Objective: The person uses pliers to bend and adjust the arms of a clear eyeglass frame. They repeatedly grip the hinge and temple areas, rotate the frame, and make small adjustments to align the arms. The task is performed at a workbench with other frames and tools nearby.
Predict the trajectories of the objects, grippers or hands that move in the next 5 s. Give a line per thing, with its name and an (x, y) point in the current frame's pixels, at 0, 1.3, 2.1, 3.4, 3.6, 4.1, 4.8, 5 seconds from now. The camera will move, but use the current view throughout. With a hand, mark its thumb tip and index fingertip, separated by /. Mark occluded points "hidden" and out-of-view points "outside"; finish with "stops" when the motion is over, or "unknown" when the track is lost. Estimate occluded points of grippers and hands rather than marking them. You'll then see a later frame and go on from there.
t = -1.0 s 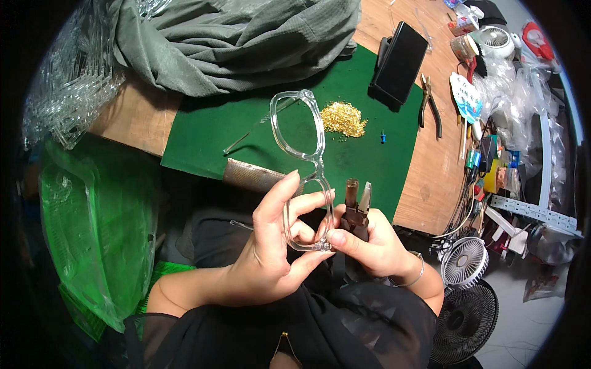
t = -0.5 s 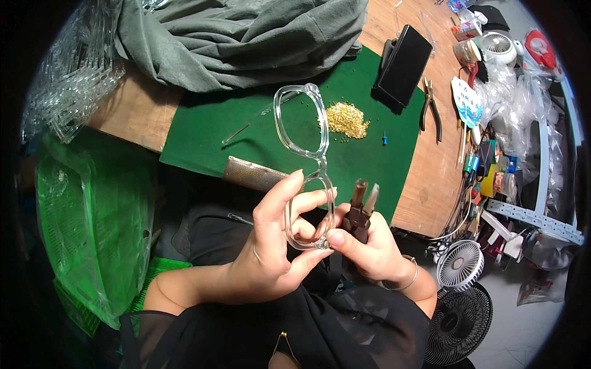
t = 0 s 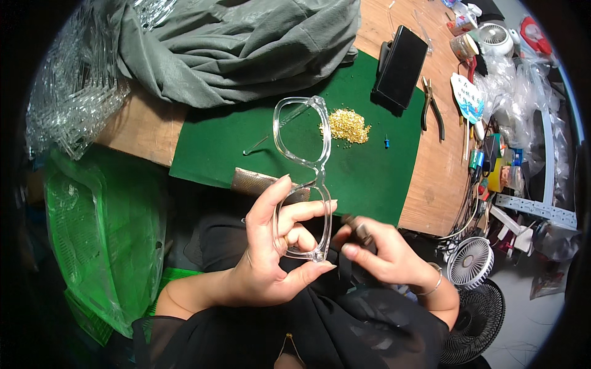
clear eyeglass frame: (314, 175) (319, 174) (294, 146) (316, 225) (319, 229) (322, 233) (315, 238) (315, 240)
brown wide-jaw adjusting pliers: (362, 235) (341, 252) (341, 179) (384, 220) (390, 230) (393, 244) (392, 255) (388, 257)
left hand: (324, 268)/(283, 175) (323, 254)/(292, 170) (317, 219)/(279, 149) (327, 262)/(334, 219) (328, 271)/(337, 225) (329, 275)/(340, 228) (323, 286)/(338, 235) (322, 285)/(336, 236)
right hand: (340, 252)/(339, 242) (327, 274)/(335, 258) (345, 192)/(345, 157) (337, 219)/(352, 210) (336, 225)/(351, 216) (340, 238)/(355, 225) (332, 244)/(349, 232) (331, 247)/(350, 233)

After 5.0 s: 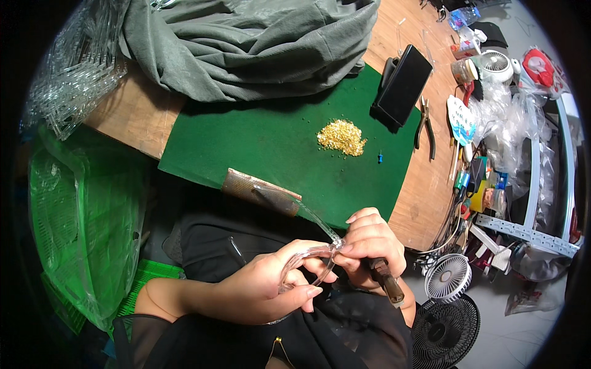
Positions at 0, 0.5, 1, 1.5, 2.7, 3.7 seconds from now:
clear eyeglass frame: (309, 251) (308, 251) (312, 257) (307, 253) (289, 248) (300, 237)
brown wide-jaw adjusting pliers: (381, 272) (380, 272) (378, 276) (383, 276) (331, 248) (367, 178)
left hand: (313, 296)/(328, 247) (312, 296)/(328, 248) (312, 292)/(328, 245) (309, 295)/(324, 252) (298, 278)/(306, 254) (316, 277)/(325, 231)
right hand: (326, 259)/(346, 247) (325, 259)/(343, 246) (329, 261)/(341, 248) (332, 265)/(345, 247) (321, 269)/(331, 247) (348, 189)/(353, 180)

